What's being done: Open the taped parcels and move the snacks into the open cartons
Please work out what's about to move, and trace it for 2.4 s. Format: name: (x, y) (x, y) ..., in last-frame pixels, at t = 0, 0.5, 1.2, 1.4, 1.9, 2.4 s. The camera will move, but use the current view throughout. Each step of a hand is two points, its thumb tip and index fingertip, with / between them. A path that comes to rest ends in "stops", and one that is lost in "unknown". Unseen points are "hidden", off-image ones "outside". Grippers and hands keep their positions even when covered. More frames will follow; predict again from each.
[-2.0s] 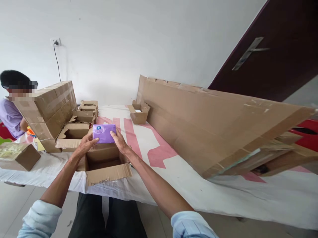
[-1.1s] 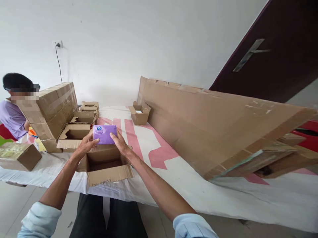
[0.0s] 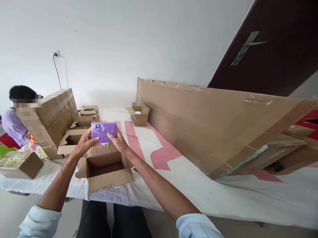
purple tissue pack: (104, 132) (104, 131) (104, 132) (104, 132) (104, 138) (95, 122)
left hand: (101, 138)/(102, 127) (101, 138)/(101, 126) (101, 139)/(101, 127) (101, 139)/(102, 127) (102, 143)/(100, 136) (93, 129)/(91, 124)
right hand: (106, 133)/(107, 123) (106, 131)/(106, 120) (106, 132)/(106, 121) (106, 132)/(106, 122) (105, 137)/(106, 127) (108, 128)/(111, 118)

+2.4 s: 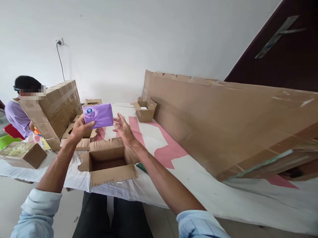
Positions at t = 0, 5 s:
purple tissue pack: (98, 116) (91, 131)
left hand: (97, 123)/(94, 117) (86, 132)/(87, 127)
right hand: (112, 122)/(115, 112) (126, 147)/(122, 140)

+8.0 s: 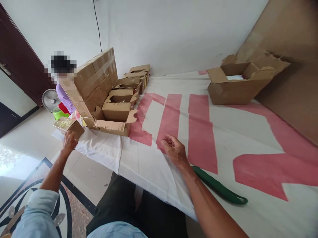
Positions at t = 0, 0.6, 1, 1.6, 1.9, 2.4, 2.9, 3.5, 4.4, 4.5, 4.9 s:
small taped cardboard parcel: (70, 128) (73, 126) (83, 131) (135, 150) stops
left hand: (78, 140)/(79, 135) (69, 130)/(79, 120) (78, 137)/(91, 127) (155, 154)/(155, 133) (114, 138)/(115, 135) (114, 143)/(116, 139) (115, 142)/(116, 138) (118, 138)/(115, 139) (115, 137)/(113, 134) (115, 140)/(113, 135) (116, 140)/(112, 139)
right hand: (161, 140)/(162, 136) (162, 140)/(162, 135) (162, 138)/(162, 134) (162, 138)/(162, 137) (165, 146)/(163, 142) (167, 150)/(160, 144) (163, 147)/(160, 143) (161, 149)/(161, 141) (161, 149)/(162, 141) (162, 150)/(162, 141) (161, 151)/(164, 142)

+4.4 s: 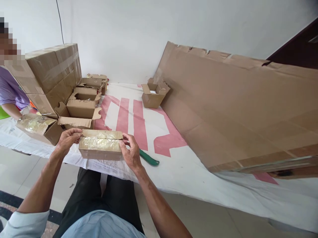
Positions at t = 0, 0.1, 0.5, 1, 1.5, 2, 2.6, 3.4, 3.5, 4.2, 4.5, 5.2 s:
green utility knife: (149, 158) (149, 158) (149, 158) (149, 158) (142, 154) (146, 141) (127, 132) (91, 136) (90, 136) (86, 137) (91, 136) (124, 133)
left hand: (83, 135)/(81, 133) (84, 137)/(81, 134) (84, 138)/(80, 138) (88, 141)/(88, 137) (87, 143)/(89, 136) (87, 144)/(89, 137) (83, 144)/(85, 138) (83, 148)/(86, 138) (83, 148)/(86, 138) (83, 148)/(85, 139) (83, 147)/(86, 138) (86, 147)/(88, 136)
right hand: (120, 141)/(120, 134) (120, 141)/(120, 134) (120, 143)/(122, 136) (119, 136)/(120, 129) (143, 158)/(144, 154) (146, 143)/(144, 148) (130, 134)/(129, 139) (97, 136)/(96, 139) (97, 136)/(96, 139) (94, 135)/(95, 138) (97, 134)/(99, 138) (129, 133)/(132, 138)

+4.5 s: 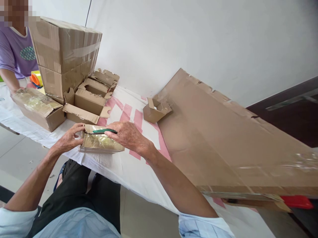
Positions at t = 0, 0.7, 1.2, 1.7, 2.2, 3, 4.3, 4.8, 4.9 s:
small taped cardboard parcel: (101, 140) (104, 139) (106, 140) (107, 138) (110, 140) (113, 143) (112, 148) (111, 146) (111, 145)
green utility knife: (105, 132) (135, 137) (143, 149) (144, 156) (145, 166) stops
green and white drink carton: hidden hidden hidden (117, 144) (117, 144) (117, 144) (104, 148) stops
left hand: (85, 139)/(90, 130) (88, 140)/(91, 129) (90, 138)/(93, 125) (90, 146)/(92, 118) (93, 149)/(96, 122) (101, 141)/(96, 127) (98, 151)/(97, 131) (94, 157)/(98, 129) (94, 159)/(98, 129)
right hand: (107, 131)/(106, 135) (136, 138)/(136, 143) (144, 151)/(141, 147) (132, 150)/(129, 144) (118, 148)/(125, 136) (135, 142)/(129, 135) (108, 151)/(106, 146) (105, 153)/(102, 149) unknown

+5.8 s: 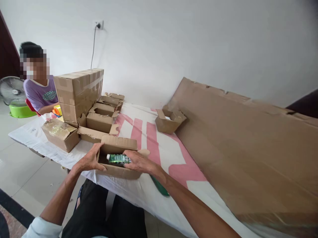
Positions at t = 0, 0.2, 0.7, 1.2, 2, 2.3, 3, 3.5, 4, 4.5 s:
green and white drink carton: (119, 159) (126, 151) (128, 147) (128, 143) (129, 131) (126, 130) stops
left hand: (106, 171)/(107, 143) (105, 169)/(105, 141) (119, 150)/(117, 137) (130, 152)/(128, 137) (130, 142)/(131, 129) (125, 141)/(128, 129) (125, 141)/(125, 128) (124, 141)/(124, 128) (124, 141)/(123, 128) (124, 140)/(123, 125)
right hand: (126, 166)/(123, 160) (128, 158)/(126, 152) (128, 151)/(125, 149) (126, 148)/(122, 146) (125, 136)/(122, 129) (122, 135)/(120, 131) (122, 138)/(120, 135) (121, 138)/(119, 135) (122, 138)/(119, 134) (124, 137)/(121, 132)

